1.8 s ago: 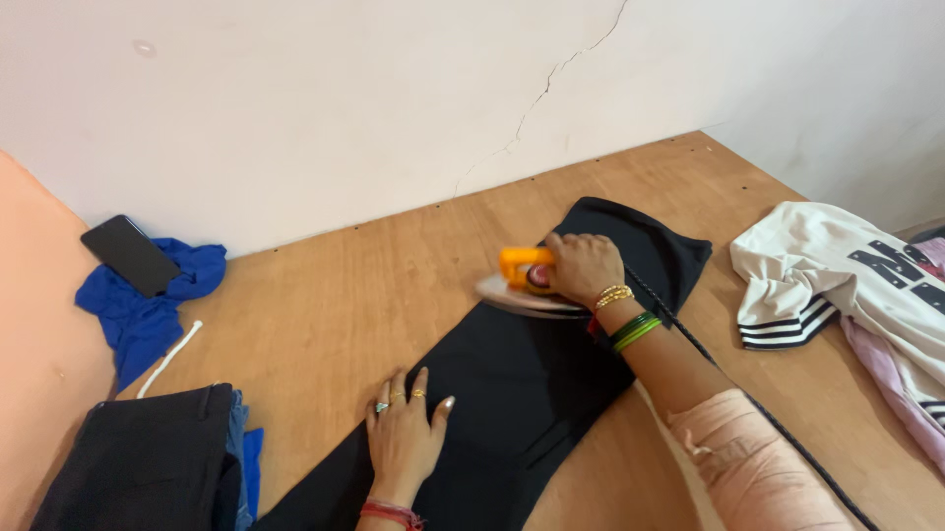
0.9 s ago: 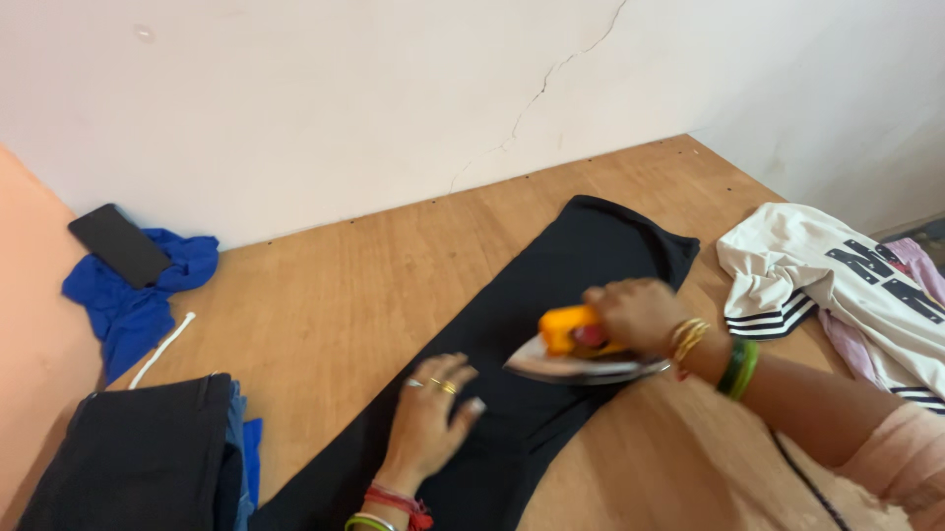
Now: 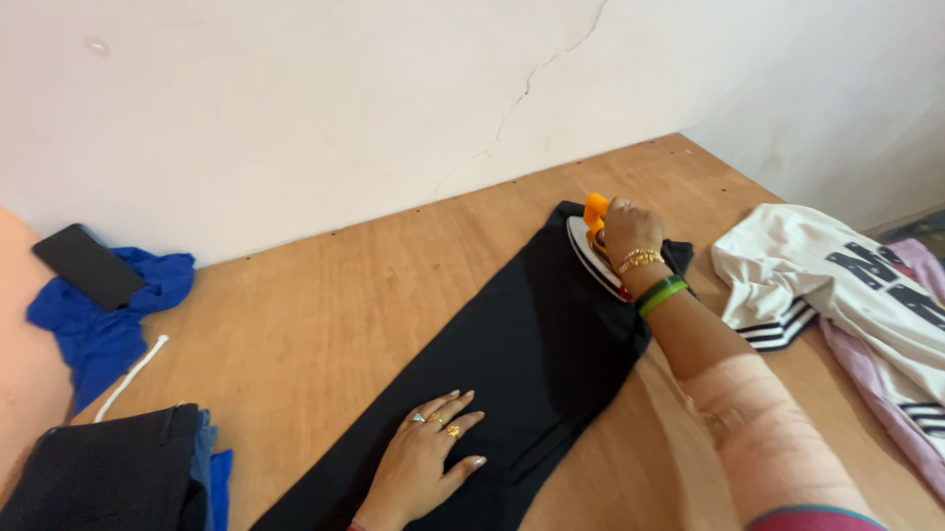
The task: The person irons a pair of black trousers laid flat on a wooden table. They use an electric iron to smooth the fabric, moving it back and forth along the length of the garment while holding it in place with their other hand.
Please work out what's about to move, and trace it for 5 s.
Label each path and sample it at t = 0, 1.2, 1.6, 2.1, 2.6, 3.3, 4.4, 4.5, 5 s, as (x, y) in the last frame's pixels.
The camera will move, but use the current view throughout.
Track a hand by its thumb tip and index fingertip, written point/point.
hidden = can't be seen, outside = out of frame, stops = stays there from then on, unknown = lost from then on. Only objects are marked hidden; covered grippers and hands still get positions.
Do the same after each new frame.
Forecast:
orange electric iron: (602, 248) (551, 315) (531, 310) (539, 375) (456, 437) outside outside (393, 467) (323, 520)
left hand: (481, 460)/(477, 415) (474, 455)/(472, 416) (478, 460)/(477, 420) (412, 499)/(386, 443) outside/(317, 517) outside/(302, 530) outside/(213, 524) outside outside
right hand: (604, 234)/(623, 217) (554, 294)/(571, 271) (542, 279)/(548, 270) (538, 346)/(527, 321) (459, 420)/(466, 387) (491, 530)/(479, 485) outside/(365, 498) (384, 452)/(397, 416) (329, 501)/(326, 463)

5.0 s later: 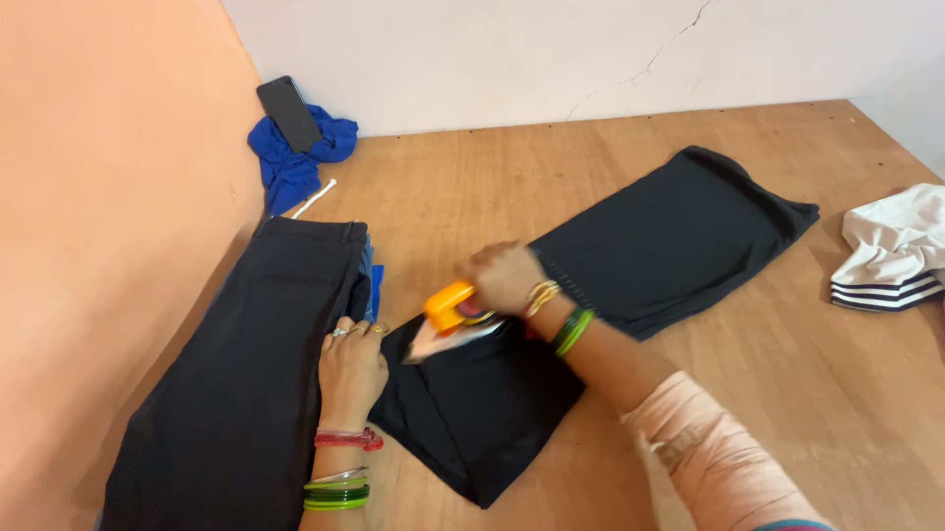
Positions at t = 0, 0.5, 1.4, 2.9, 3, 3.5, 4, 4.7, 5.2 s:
orange electric iron: (456, 320) (595, 246) (599, 277) (712, 429) (702, 440) stops
black trousers: (585, 295) (585, 295) (585, 295) (585, 295) (585, 295) (572, 300) (620, 322) (596, 296) (603, 295)
left hand: (372, 350)/(384, 329) (435, 357)/(442, 346) (554, 379)/(534, 319) (519, 463)/(531, 395) (507, 461)/(519, 396) (468, 403)/(446, 353) (371, 288)/(341, 271) (448, 370)/(434, 321) (477, 408)/(448, 320)
right hand: (467, 305)/(472, 278) (600, 231)/(621, 214) (611, 252)/(630, 235) (735, 408)/(734, 384) (754, 395)/(738, 380) (716, 252)/(729, 265) (894, 160)/(911, 136) (717, 237)/(747, 213) (707, 312)/(718, 310)

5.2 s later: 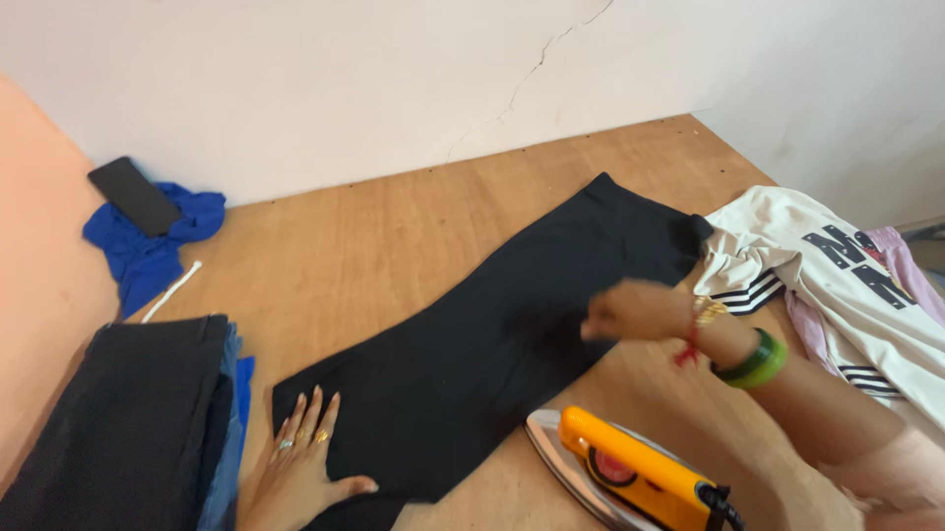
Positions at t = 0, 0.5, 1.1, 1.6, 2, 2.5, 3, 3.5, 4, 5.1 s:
orange electric iron: (625, 472) (628, 427) (362, 400) (347, 457) (367, 450) (373, 406) (434, 355) (487, 313) (527, 333) (584, 241)
left hand: (376, 489)/(333, 393) (373, 524)/(334, 407) (332, 498)/(284, 416) (324, 519)/(265, 414) (326, 514)/(285, 424) (346, 484)/(321, 425) (377, 422)/(357, 385) (429, 385)/(407, 345) (436, 390)/(404, 346) (440, 394)/(415, 342)
right hand: (590, 333)/(603, 328) (605, 441)/(564, 371) (319, 375)/(331, 349) (289, 434)/(309, 396) (323, 423)/(339, 387) (343, 378)/(358, 351) (416, 324)/(427, 304) (472, 304)/(489, 274) (516, 310)/(522, 297) (573, 221)/(594, 204)

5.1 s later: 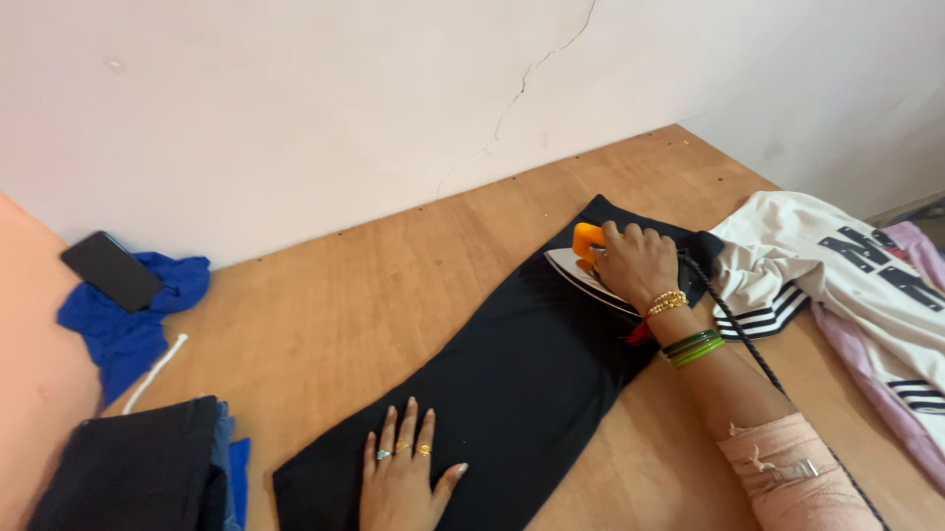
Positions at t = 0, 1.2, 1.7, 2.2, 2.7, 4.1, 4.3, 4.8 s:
orange electric iron: (598, 270) (622, 334) (608, 304) (612, 274) (596, 252) (642, 262) (608, 297) (599, 242)
left hand: (463, 466)/(429, 407) (375, 515)/(368, 470) (514, 459)/(506, 389) (504, 439)/(489, 375) (487, 421)/(471, 369) (492, 415)/(475, 370) (491, 414)/(474, 369) (494, 406)/(478, 362)
right hand: (586, 252)/(607, 232) (641, 315)/(606, 287) (626, 292)/(603, 261) (621, 258)/(630, 241) (609, 234)/(620, 227) (644, 235)/(671, 241) (610, 273)/(628, 256) (601, 220)/(617, 209)

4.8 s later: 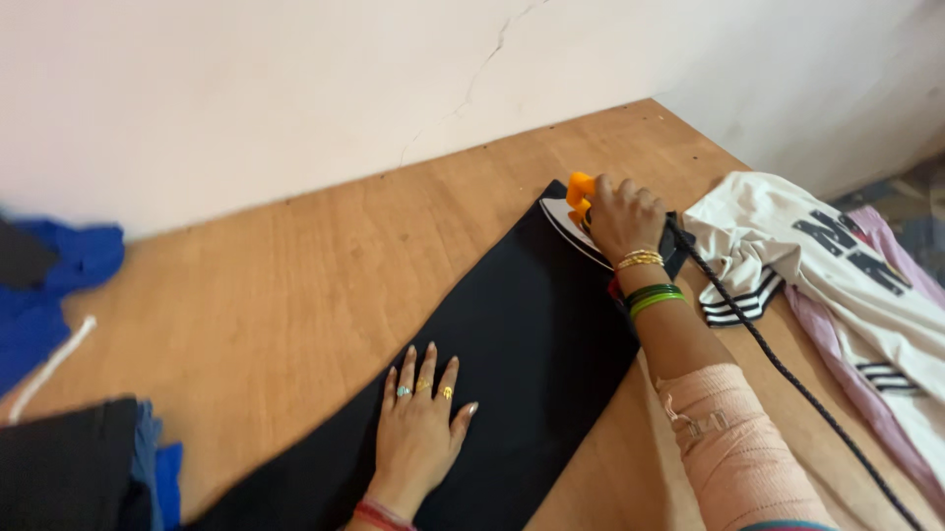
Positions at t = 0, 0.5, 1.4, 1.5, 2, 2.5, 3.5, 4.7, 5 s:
orange electric iron: (583, 224) (560, 208) (620, 317) (629, 300) (573, 465) outside (503, 292) (587, 216) (597, 222)
left hand: (473, 405)/(454, 355) (472, 404)/(443, 355) (466, 402)/(440, 357) (465, 403)/(441, 355) (470, 484)/(446, 420) outside (428, 466)/(386, 401) (431, 458)/(396, 392) (440, 462)/(395, 393)
right hand: (587, 200)/(604, 190) (565, 182)/(580, 174) (624, 299)/(621, 269) (634, 278)/(638, 253) (566, 421)/(581, 408) (537, 496)/(538, 465) (512, 266)/(523, 241) (604, 179)/(611, 168) (595, 195)/(612, 179)

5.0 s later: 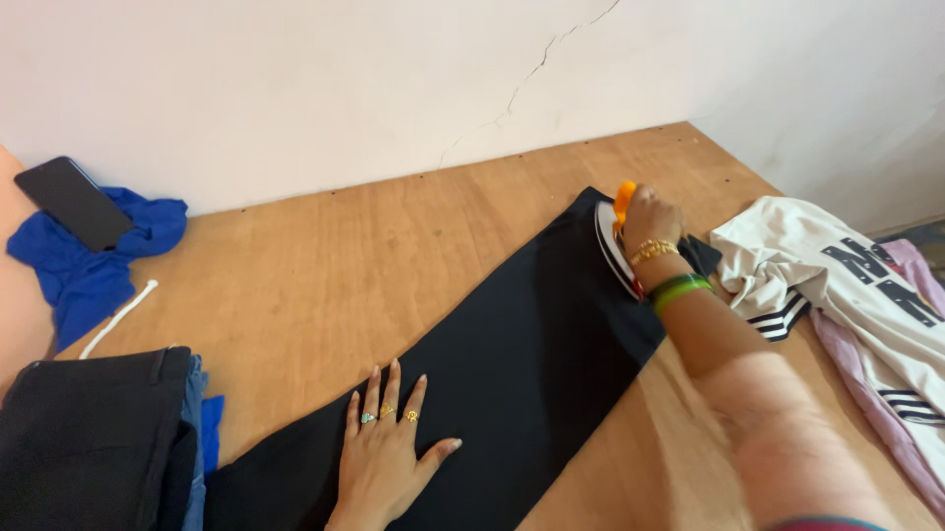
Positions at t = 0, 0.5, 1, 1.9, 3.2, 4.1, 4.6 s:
orange electric iron: (623, 239) (671, 261) (633, 310) (501, 381) (524, 307) (592, 259) (610, 273)
left hand: (455, 441)/(419, 374) (461, 446)/(419, 374) (458, 441)/(418, 372) (412, 424)/(394, 378) (454, 427)/(415, 374) (463, 412)/(423, 362) (461, 417)/(420, 364)
right hand: (623, 212)/(641, 199) (691, 227)/(702, 219) (638, 295)/(640, 273) (508, 362)/(510, 337) (533, 286)/(544, 268) (596, 228)/(613, 214) (614, 246)/(636, 224)

